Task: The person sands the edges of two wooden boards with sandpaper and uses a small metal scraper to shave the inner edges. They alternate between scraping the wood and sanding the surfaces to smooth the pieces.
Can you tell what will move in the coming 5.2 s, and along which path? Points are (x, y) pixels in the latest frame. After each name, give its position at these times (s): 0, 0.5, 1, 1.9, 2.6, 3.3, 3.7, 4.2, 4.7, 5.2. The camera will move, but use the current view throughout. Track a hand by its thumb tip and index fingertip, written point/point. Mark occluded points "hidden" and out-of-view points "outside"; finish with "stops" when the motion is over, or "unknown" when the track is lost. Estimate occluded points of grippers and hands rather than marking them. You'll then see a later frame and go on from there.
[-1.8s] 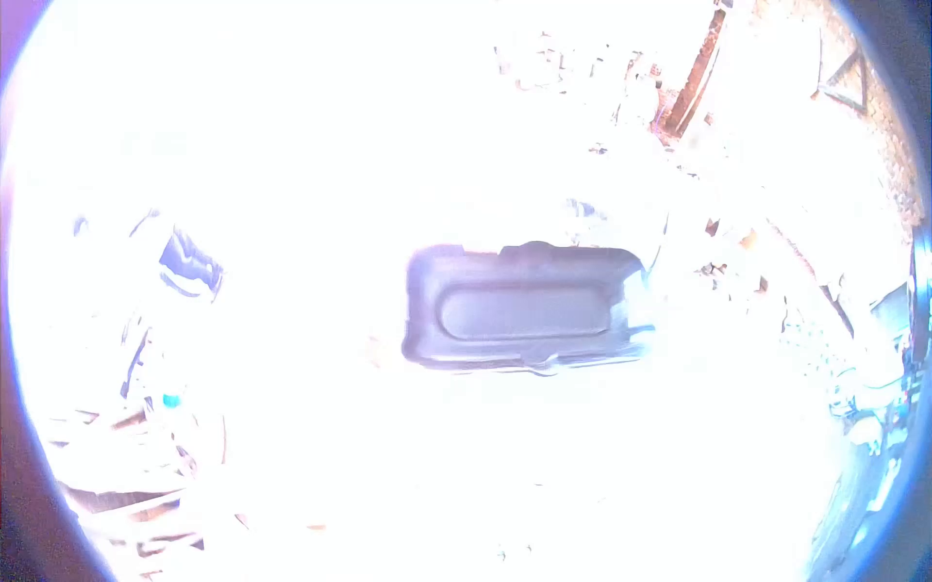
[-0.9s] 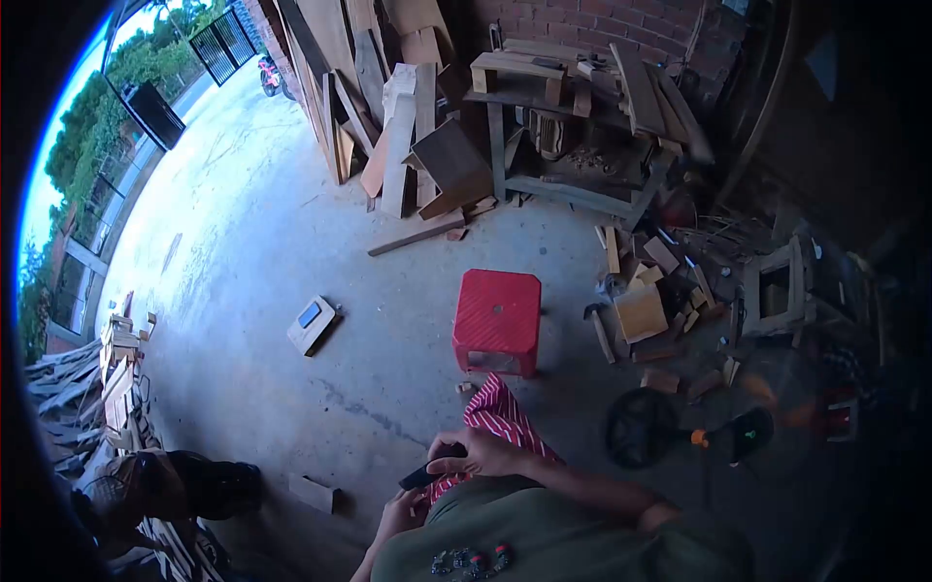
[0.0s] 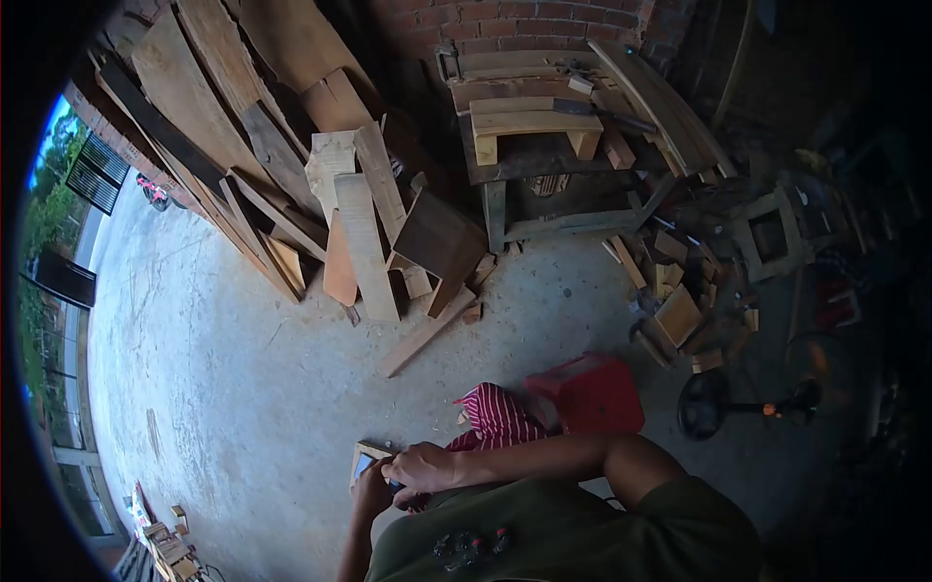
folded gray sandpaper: (572, 106) (572, 106) (572, 106) (560, 104) (586, 93) (595, 99) (581, 105) (553, 104) (535, 103) (497, 99)
left hand: (395, 479)/(393, 462) (422, 327)/(427, 304) (467, 219)/(471, 204) (480, 102)/(459, 105) (481, 102)/(462, 92) (545, 112)/(534, 94) (473, 96)/(458, 95) (470, 101)/(459, 107) (464, 100)/(460, 104) (462, 103)/(458, 101)
right hand: (402, 507)/(397, 470) (425, 348)/(422, 317) (469, 227)/(469, 221) (564, 102)/(561, 78) (587, 84)/(584, 84) (596, 86)/(590, 85) (590, 94)/(583, 89) (562, 93)/(552, 87) (544, 91)/(537, 87) (501, 89)/(498, 86)

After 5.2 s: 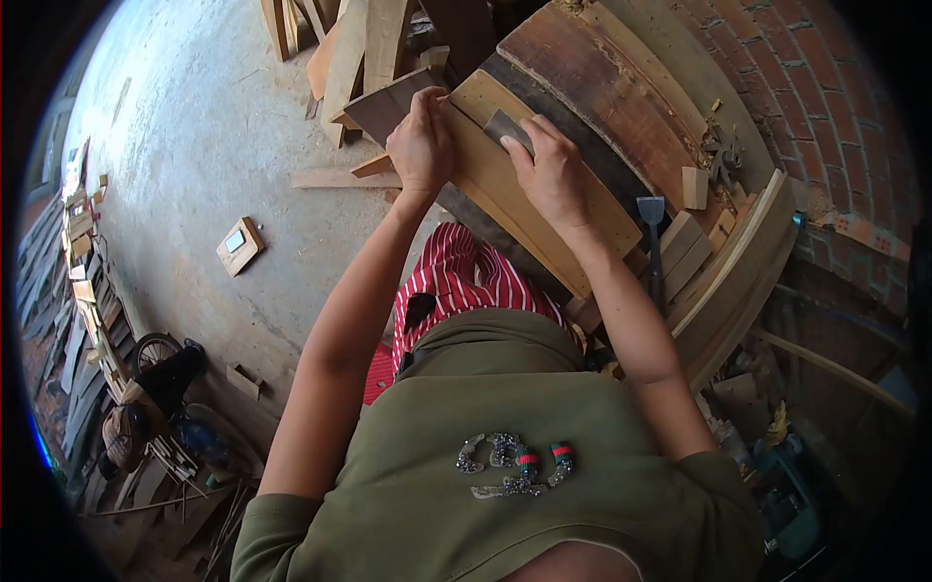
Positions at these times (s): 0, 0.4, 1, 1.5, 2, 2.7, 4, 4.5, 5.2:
folded gray sandpaper: (508, 131) (499, 98) (515, 129) (506, 116) (462, 79) (467, 80) (411, 91) (422, 84) (429, 84)
left hand: (435, 102)/(440, 92) (434, 99)/(440, 92) (433, 104)/(436, 88) (434, 111)/(429, 70) (432, 113)/(421, 68) (441, 112)/(421, 67) (407, 128)/(420, 121) stops
right hand: (508, 140)/(516, 126) (490, 104)/(515, 95) (507, 133)/(525, 123) (499, 122)/(517, 107) (458, 87)/(474, 75) (466, 90)/(479, 81) (426, 99)/(436, 96) (428, 91)/(438, 83) (432, 90)/(440, 84)

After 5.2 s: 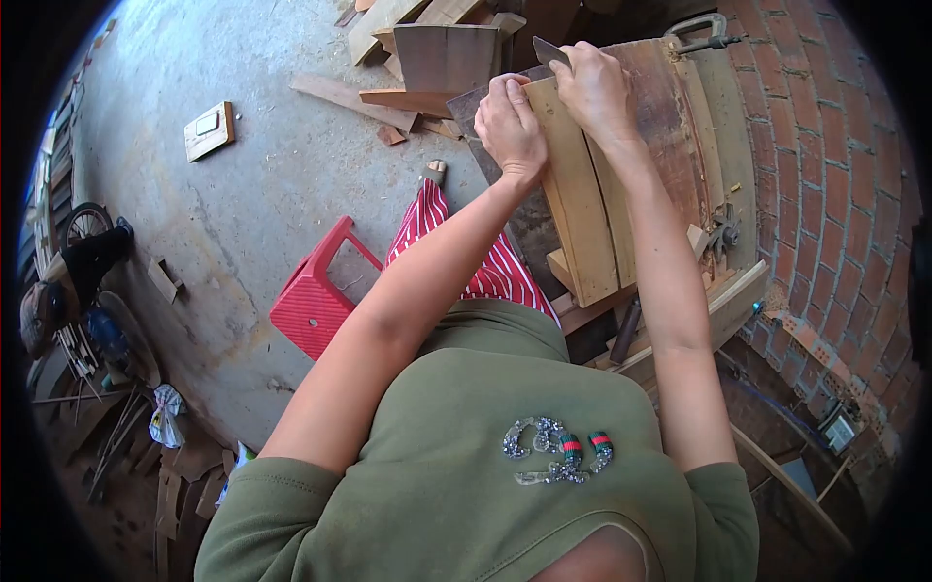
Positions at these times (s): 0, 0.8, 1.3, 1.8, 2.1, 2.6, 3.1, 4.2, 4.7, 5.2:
small wooden stool with two-board top: (588, 182) (601, 192) (591, 194) (595, 195) (597, 193) (603, 190) (597, 188) (600, 175) (627, 195) (619, 194)
folded gray sandpaper: (550, 54) (548, 103) (567, 51) (578, 70) (566, 49) (581, 62) (629, 176) (667, 293) (663, 277) (678, 292)
left hand: (510, 80)/(519, 81) (525, 86)/(529, 88) (539, 85)/(531, 86) (540, 84)/(529, 84) (539, 84)/(531, 85) (538, 83)/(532, 85) (543, 85)/(542, 84) (570, 79)/(549, 70) (631, 126)/(635, 110) (667, 230)/(665, 212)
right hand: (552, 61)/(558, 59) (555, 120)/(561, 106) (558, 66)/(576, 61) (573, 82)/(585, 75) (565, 61)/(577, 57) (574, 68)/(583, 62) (619, 173)/(622, 175) (680, 288)/(668, 277) (664, 279)/(666, 270) (672, 291)/(682, 285)

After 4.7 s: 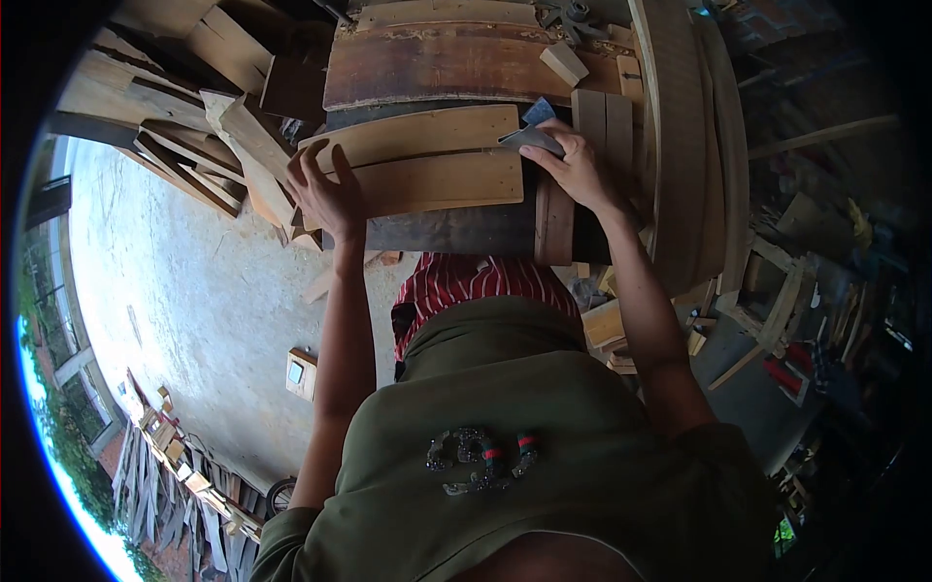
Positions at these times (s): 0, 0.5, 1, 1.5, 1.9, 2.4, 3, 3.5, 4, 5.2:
small wooden stool with two-board top: (415, 157) (414, 163) (415, 160) (417, 168) (422, 169) (416, 169) (399, 166) (387, 166) (388, 165) (381, 171)
folded gray sandpaper: (530, 141) (593, 116) (518, 142) (540, 119) (532, 141) (512, 156) (562, 108) (550, 136) (499, 148) (350, 146)
left hand: (338, 146)/(323, 141) (481, 116)/(469, 106) (486, 94)/(460, 112) (488, 100)/(465, 119) (487, 104)/(467, 119) (482, 102)/(464, 120) (473, 155)/(477, 126) (463, 186)/(467, 158) (374, 176)/(369, 159) (291, 169)/(295, 170)
right hand: (526, 144)/(529, 132) (584, 124)/(589, 105) (527, 140)/(525, 123) (551, 131)/(548, 113) (543, 122)/(535, 114) (531, 154)/(524, 142) (555, 119)/(555, 103) (548, 144)/(545, 126) (502, 152)/(489, 128) (341, 155)/(349, 132)

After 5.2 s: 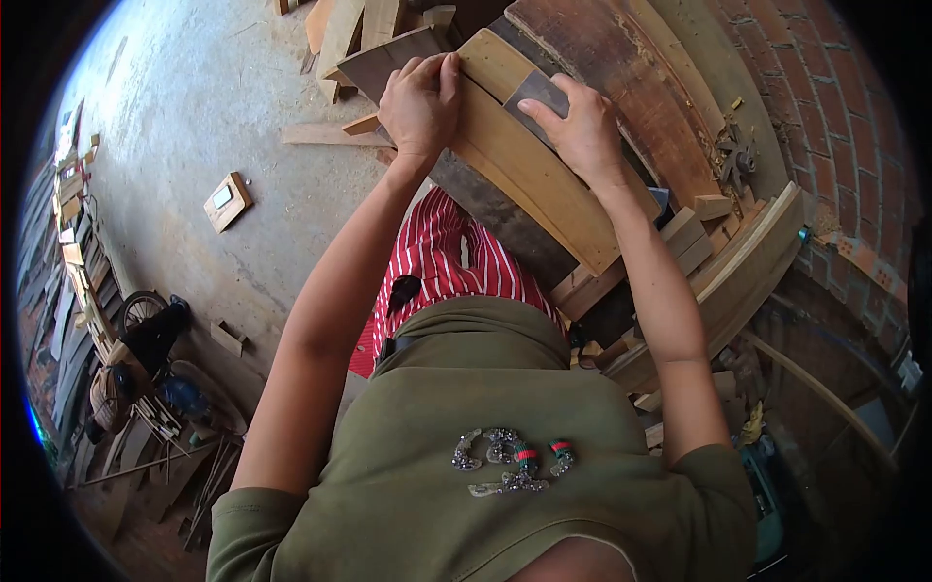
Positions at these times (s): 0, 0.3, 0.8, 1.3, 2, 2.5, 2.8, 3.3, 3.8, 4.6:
small wooden stool with two-board top: (536, 153) (538, 150) (533, 151) (535, 150) (543, 148) (508, 156) (498, 152) (490, 111) (585, 146) (505, 150)
folded gray sandpaper: (536, 103) (530, 97) (492, 63) (533, 99) (637, 267) (618, 172) (603, 166) (593, 75) (649, 89) hidden
left hand: (453, 56)/(449, 57) (454, 58)/(448, 60) (453, 59)/(449, 61) (456, 58)/(452, 60) (507, 56)/(497, 14) (441, 155)/(382, 109) (439, 156)/(389, 108) (430, 148)/(392, 122) (565, 192)/(559, 178) (514, 203)/(504, 175)
right hand: (523, 104)/(545, 88) (510, 94)/(534, 82) (481, 74)/(507, 54) (509, 94)/(525, 71) (648, 247)/(640, 235) (616, 143)/(613, 138) (593, 144)/(594, 140) (572, 55)/(582, 39) (658, 52)/(654, 30) (648, 229)/(658, 208)

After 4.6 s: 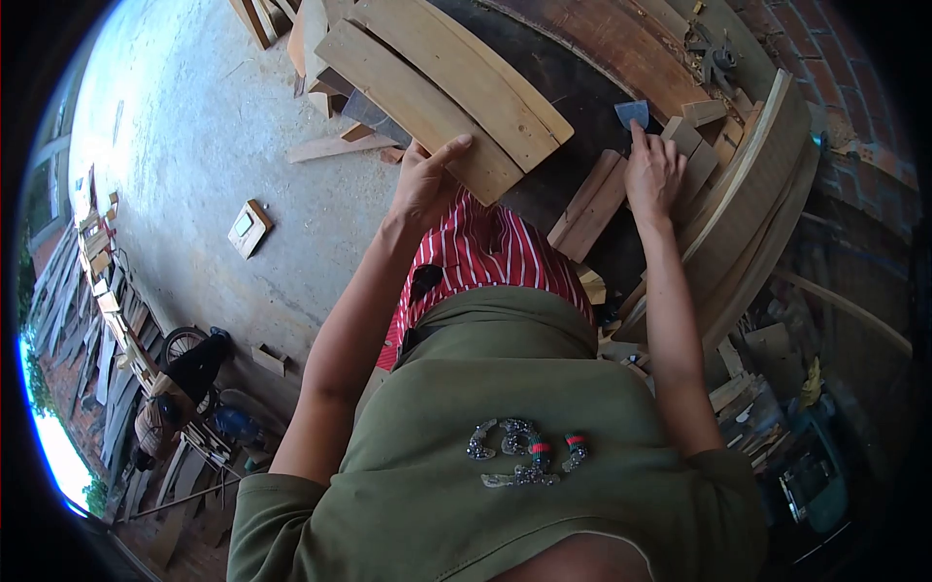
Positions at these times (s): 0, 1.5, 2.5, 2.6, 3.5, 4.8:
wide metal scraper chisel: (635, 122) (535, 196) (540, 202) (532, 196) (540, 202) (547, 200)
left hand: (463, 132)/(456, 114) (435, 118)/(456, 115) stops
right hand: (636, 148)/(640, 122) (510, 184)/(483, 141) (517, 189)/(486, 143) (513, 184)/(483, 140) (517, 181)/(491, 141) (515, 176)/(490, 140)

